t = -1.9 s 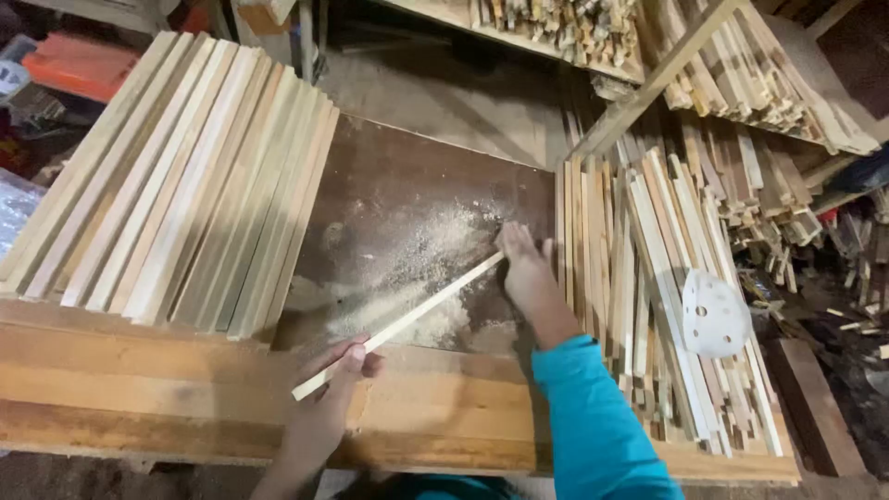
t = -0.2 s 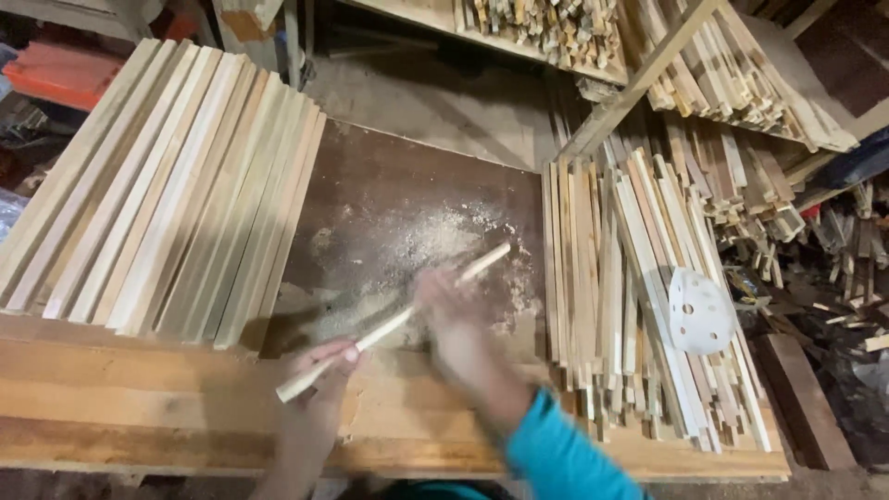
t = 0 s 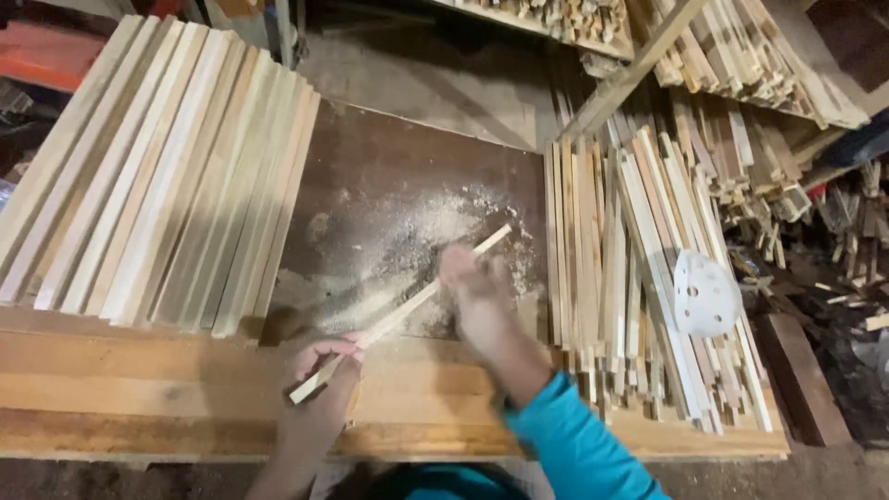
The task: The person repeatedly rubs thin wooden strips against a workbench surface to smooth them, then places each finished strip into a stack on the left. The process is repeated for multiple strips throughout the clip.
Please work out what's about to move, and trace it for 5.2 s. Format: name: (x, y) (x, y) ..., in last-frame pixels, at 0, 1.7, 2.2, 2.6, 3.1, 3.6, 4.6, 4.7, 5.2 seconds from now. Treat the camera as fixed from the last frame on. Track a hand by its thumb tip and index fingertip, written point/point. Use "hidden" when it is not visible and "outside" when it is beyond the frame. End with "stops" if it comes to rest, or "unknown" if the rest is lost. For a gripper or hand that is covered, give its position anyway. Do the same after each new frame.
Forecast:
pale cream wooden strip: (401, 312) (394, 307) (407, 320) (411, 324) (428, 326) (394, 312) (77, 180) (89, 151) (89, 151)
folded piece of sandpaper: hidden hidden hidden hidden hidden hidden (132, 70) (220, 96) (627, 313)
left hand: (361, 359)/(360, 361) (346, 342)/(348, 337) (361, 358)/(363, 352) (369, 373)/(377, 366) (387, 386)/(397, 382) (343, 376)/(346, 367) (2, 274)/outside (22, 279)/outside (562, 308)/(546, 303)
right hand: (454, 278)/(467, 288) (498, 254)/(498, 227) (482, 276)/(470, 253) (503, 261)/(488, 245) (484, 279)/(479, 281) (442, 322)/(428, 290) (121, 70)/(149, 79) (213, 108)/(232, 103) (631, 324)/(630, 320)

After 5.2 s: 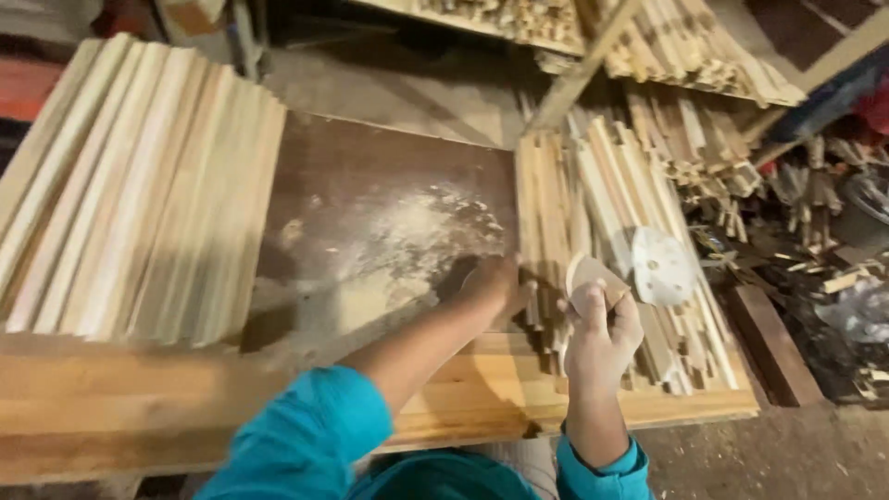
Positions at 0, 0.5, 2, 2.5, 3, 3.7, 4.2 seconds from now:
tan wooden strip: (524, 236) (514, 220) (376, 311) stops
left hand: (534, 284)/(520, 282) (503, 276)/(500, 262) (351, 325)/(361, 322) (347, 323)/(360, 325) (345, 326)/(359, 331) (346, 326)/(359, 317) (352, 331)/(360, 319)
right hand: (597, 291)/(596, 288) (580, 299)/(585, 301) (459, 272)/(445, 241) (456, 288)/(428, 246) (415, 310)/(413, 271) (477, 254)/(460, 218) (483, 254)/(463, 219)

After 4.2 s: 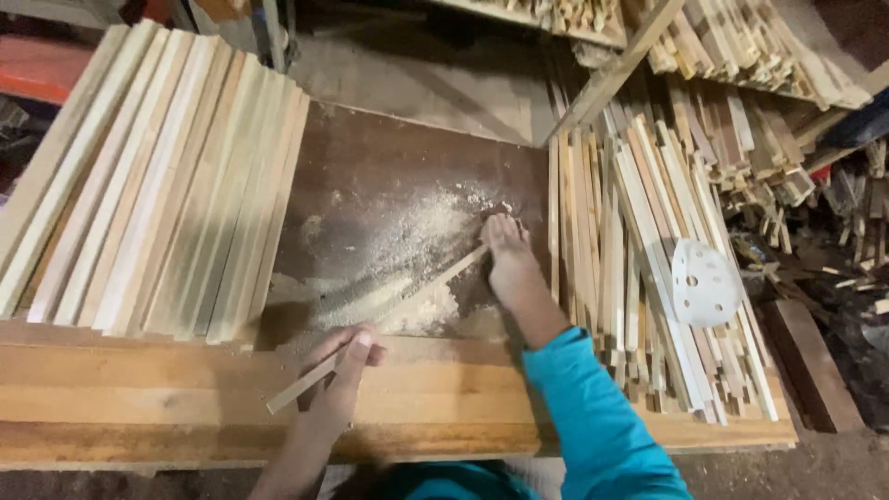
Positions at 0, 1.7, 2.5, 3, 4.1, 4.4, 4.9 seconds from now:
tan wooden strip: (389, 319) (390, 312) (397, 325) (403, 327) (402, 325) (401, 337) (286, 342)
left hand: (366, 337)/(375, 323) (370, 337)/(372, 321) (387, 349)/(388, 347) (387, 351)/(388, 345) (391, 348)/(393, 332) (395, 353)/(397, 338) (391, 329)/(387, 317)
right hand: (506, 257)/(487, 219) (453, 254)/(463, 262) (435, 321)/(411, 293) (415, 320)/(413, 303) (487, 271)/(466, 254) (443, 320)/(419, 308) (461, 316)/(467, 293)

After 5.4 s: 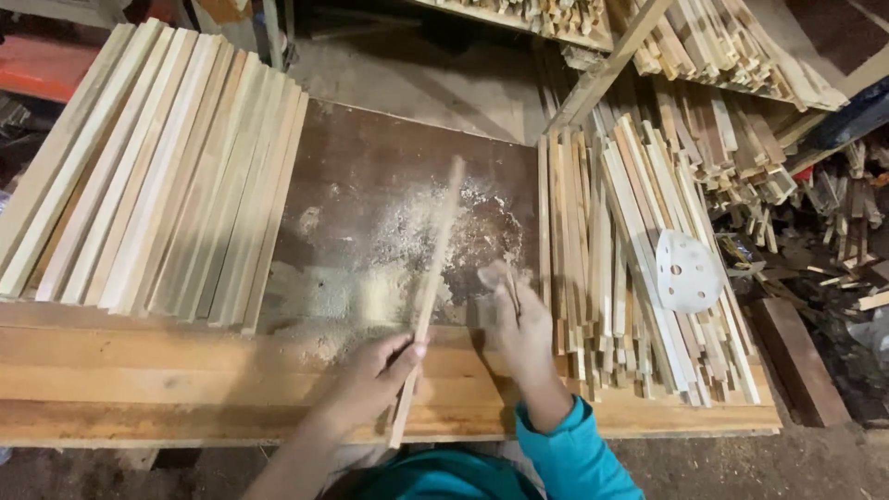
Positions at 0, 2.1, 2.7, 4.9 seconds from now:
tan wooden strip: (428, 299) (396, 306) (398, 309) (403, 310)
folded piece of sandpaper: (499, 281) hidden hidden (407, 315)
left hand: (420, 352)/(426, 347) (359, 327)/(371, 314) (380, 343)/(375, 334) (378, 348)/(372, 332)
right hand: (499, 291)/(484, 275) (503, 265)/(480, 225) (498, 257)/(487, 228) (432, 314)/(418, 296)

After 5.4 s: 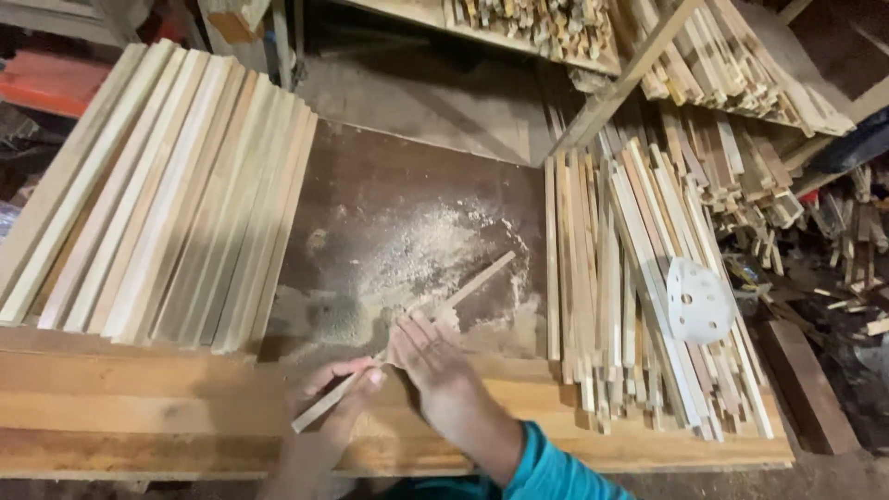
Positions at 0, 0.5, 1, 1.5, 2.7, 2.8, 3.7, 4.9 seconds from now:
tan wooden strip: (404, 340) (401, 332) (402, 330) (410, 331) (415, 328) (413, 330) (99, 197) (122, 182)
yellowish wooden strip: hidden hidden hidden hidden hidden hidden (494, 252) (557, 253)
folded piece of sandpaper: (413, 335) hidden hidden hidden hidden hidden (133, 102) (616, 338)
left hand: (374, 376)/(371, 362) (370, 370)/(368, 357) (370, 371)/(369, 353) (384, 375)/(386, 371) (384, 382)/(382, 365) (385, 378)/(385, 364) (36, 289)/(28, 290) (569, 305)/(571, 292)
right hand: (411, 356)/(404, 330) (416, 337)/(406, 321) (430, 328)/(420, 309) (433, 305)/(437, 323) (482, 280)/(475, 284) (514, 260)/(487, 247) (130, 96)/(145, 89) (620, 348)/(613, 337)

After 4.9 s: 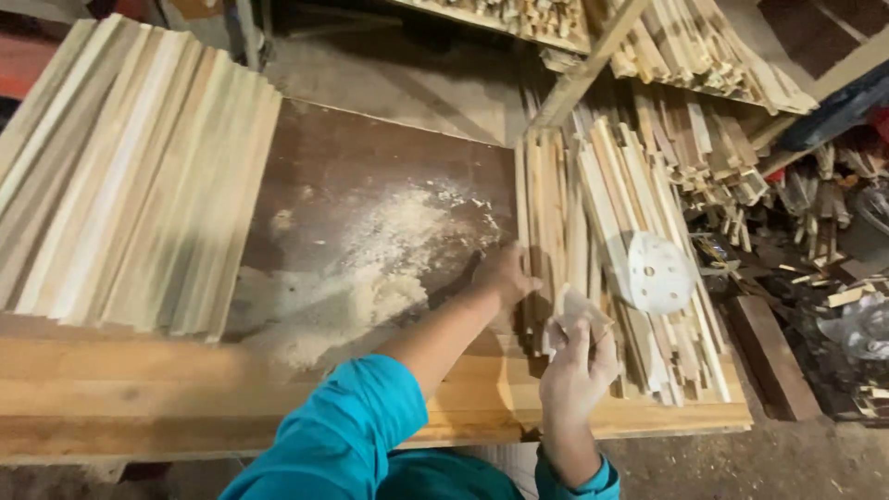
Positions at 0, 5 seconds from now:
yellowish wooden strip: (524, 233) (365, 298)
left hand: (537, 284)/(539, 272) (333, 338)/(333, 329)
right hand: (583, 324)/(577, 313) (426, 287)/(404, 264)

